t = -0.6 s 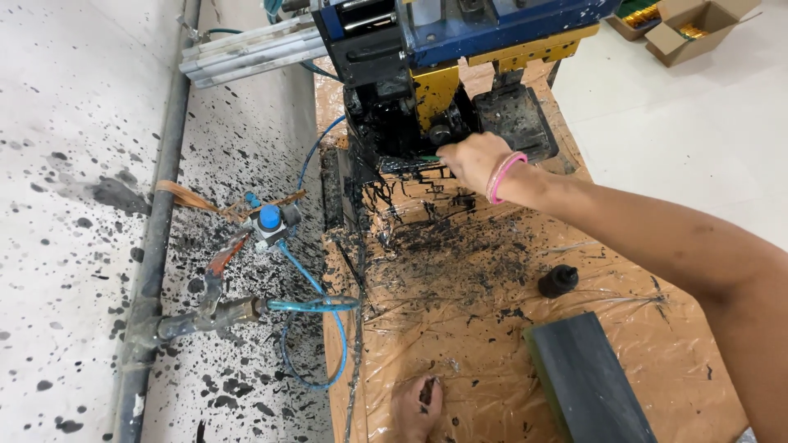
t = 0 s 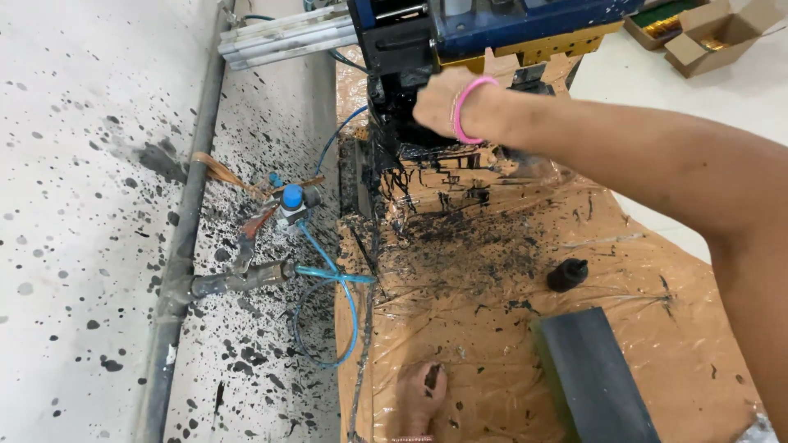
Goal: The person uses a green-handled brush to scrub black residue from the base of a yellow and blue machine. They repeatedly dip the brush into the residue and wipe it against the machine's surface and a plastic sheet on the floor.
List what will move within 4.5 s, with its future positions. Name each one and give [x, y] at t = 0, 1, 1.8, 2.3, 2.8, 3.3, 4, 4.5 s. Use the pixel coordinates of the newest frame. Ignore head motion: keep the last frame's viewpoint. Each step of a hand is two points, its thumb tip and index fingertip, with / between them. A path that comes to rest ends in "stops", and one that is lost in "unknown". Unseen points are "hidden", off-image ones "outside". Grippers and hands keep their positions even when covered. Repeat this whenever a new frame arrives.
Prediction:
green-handled brush: [415, 81] [395, 98] hidden hidden hidden hidden [426, 97] [419, 89]
right hand: [438, 120]/[446, 116] [422, 125]/[429, 119] [439, 132]/[450, 130] [450, 134]/[458, 133] [454, 130]/[452, 130] [477, 131]/[469, 126] [446, 129]/[447, 127] [438, 125]/[438, 123]

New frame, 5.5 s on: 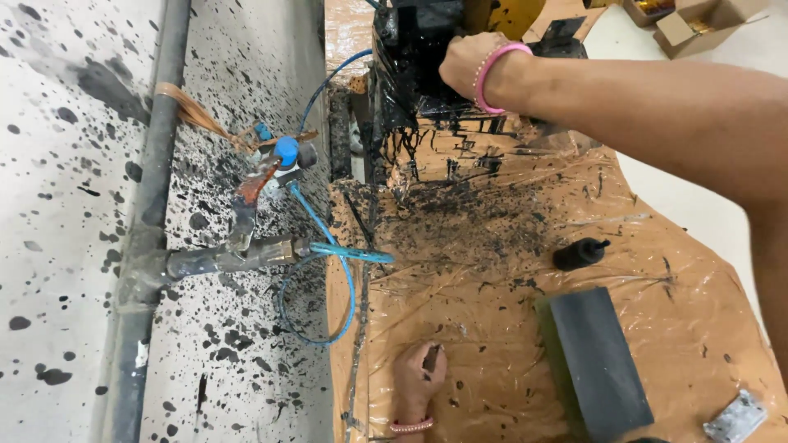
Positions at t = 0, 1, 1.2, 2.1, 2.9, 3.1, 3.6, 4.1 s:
right hand: [466, 85]/[468, 83] [515, 111]/[520, 105] [503, 110]/[507, 110] [446, 71]/[453, 71] [453, 77]/[458, 77] [452, 84]/[456, 83] [464, 97]/[469, 97] [474, 89]/[477, 90]

